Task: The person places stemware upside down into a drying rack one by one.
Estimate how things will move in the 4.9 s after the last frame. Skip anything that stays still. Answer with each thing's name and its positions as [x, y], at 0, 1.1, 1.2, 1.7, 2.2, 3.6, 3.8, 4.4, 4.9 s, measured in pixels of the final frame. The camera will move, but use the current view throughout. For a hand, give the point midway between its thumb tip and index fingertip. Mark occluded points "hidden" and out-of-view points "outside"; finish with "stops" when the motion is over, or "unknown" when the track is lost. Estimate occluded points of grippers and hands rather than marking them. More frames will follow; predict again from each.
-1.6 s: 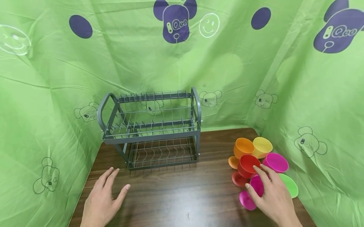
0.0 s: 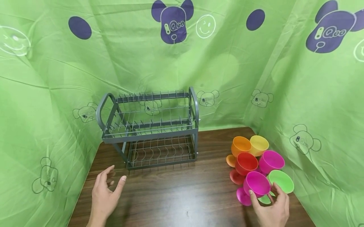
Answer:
magenta plastic goblet: [254, 189] [253, 188] [253, 188] [240, 182] [218, 179] [182, 185] [183, 186] [182, 185] [181, 182]
left hand: [117, 173] [119, 173] [120, 173] [123, 176] [133, 179] [165, 185] [167, 186] [166, 186] [164, 184]
right hand: [264, 189] [257, 192] [257, 191] [242, 185] [219, 182] [174, 191] [174, 192] [174, 192] [179, 190]

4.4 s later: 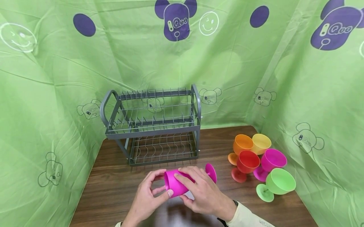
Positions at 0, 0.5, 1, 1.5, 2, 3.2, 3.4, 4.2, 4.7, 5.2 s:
magenta plastic goblet: [184, 181] [183, 178] [181, 174] [183, 175] [183, 176] [173, 155] [164, 147] [133, 107] [127, 98] [125, 101]
left hand: [168, 182] [166, 180] [162, 179] [165, 181] [166, 181] [133, 169] [124, 163] [114, 147] [116, 146] [117, 145]
right hand: [176, 188] [181, 186] [190, 180] [188, 176] [187, 177] [173, 154] [164, 146] [133, 105] [126, 96] [123, 98]

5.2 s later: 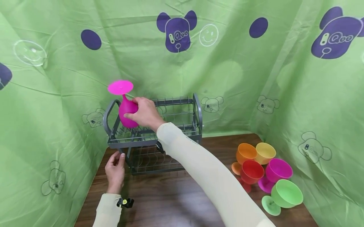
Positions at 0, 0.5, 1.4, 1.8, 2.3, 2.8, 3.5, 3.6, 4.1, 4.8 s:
left hand: [119, 153] [119, 153] [119, 154] [119, 157] [128, 161] [138, 169] [140, 177] [141, 179] [149, 187] [156, 192]
right hand: [125, 108] [127, 111] [130, 107] [135, 111] [163, 129] [201, 156] [239, 177] [243, 178] [256, 182] [254, 177]

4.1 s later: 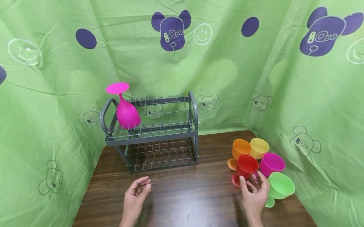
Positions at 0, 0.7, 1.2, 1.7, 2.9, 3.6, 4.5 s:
red plastic goblet: [245, 169] [246, 168] [246, 168] [237, 173] [201, 185] [190, 190] [188, 196]
left hand: [147, 183] [154, 188] [153, 188] [154, 187] [171, 190] [175, 190] [178, 198]
right hand: [250, 176] [249, 171] [249, 171] [239, 177] [203, 188] [189, 195] [183, 203]

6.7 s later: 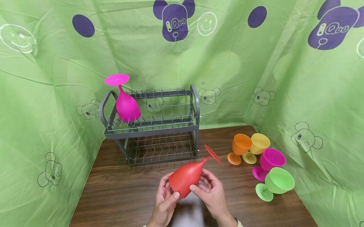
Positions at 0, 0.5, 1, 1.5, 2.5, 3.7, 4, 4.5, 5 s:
red plastic goblet: [189, 176] [185, 174] [184, 160] [178, 130] [149, 94] [150, 102] stops
left hand: [175, 184] [171, 183] [152, 175] [126, 163] [113, 146] [116, 147] [116, 147] [115, 150] [133, 156]
right hand: [194, 178] [190, 175] [188, 162] [181, 131] [149, 94] [150, 102] [150, 102] [159, 102] [182, 124]

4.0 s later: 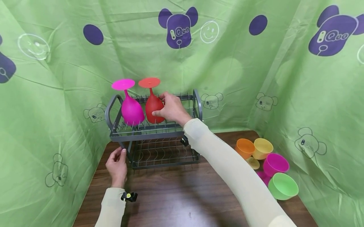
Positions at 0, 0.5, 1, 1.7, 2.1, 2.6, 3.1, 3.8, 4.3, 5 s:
green plastic goblet: [281, 188] [281, 188] [281, 188] [281, 188] [281, 188] [281, 188] [281, 188] [280, 188] [280, 187] [272, 183]
left hand: [120, 149] [120, 153] [136, 158] [155, 172] [160, 177] [162, 179] [162, 177] [162, 180] stops
right hand: [154, 106] [162, 106] [185, 127] [219, 159] [242, 174] [272, 179] [291, 185] [289, 190] [284, 190] [276, 185]

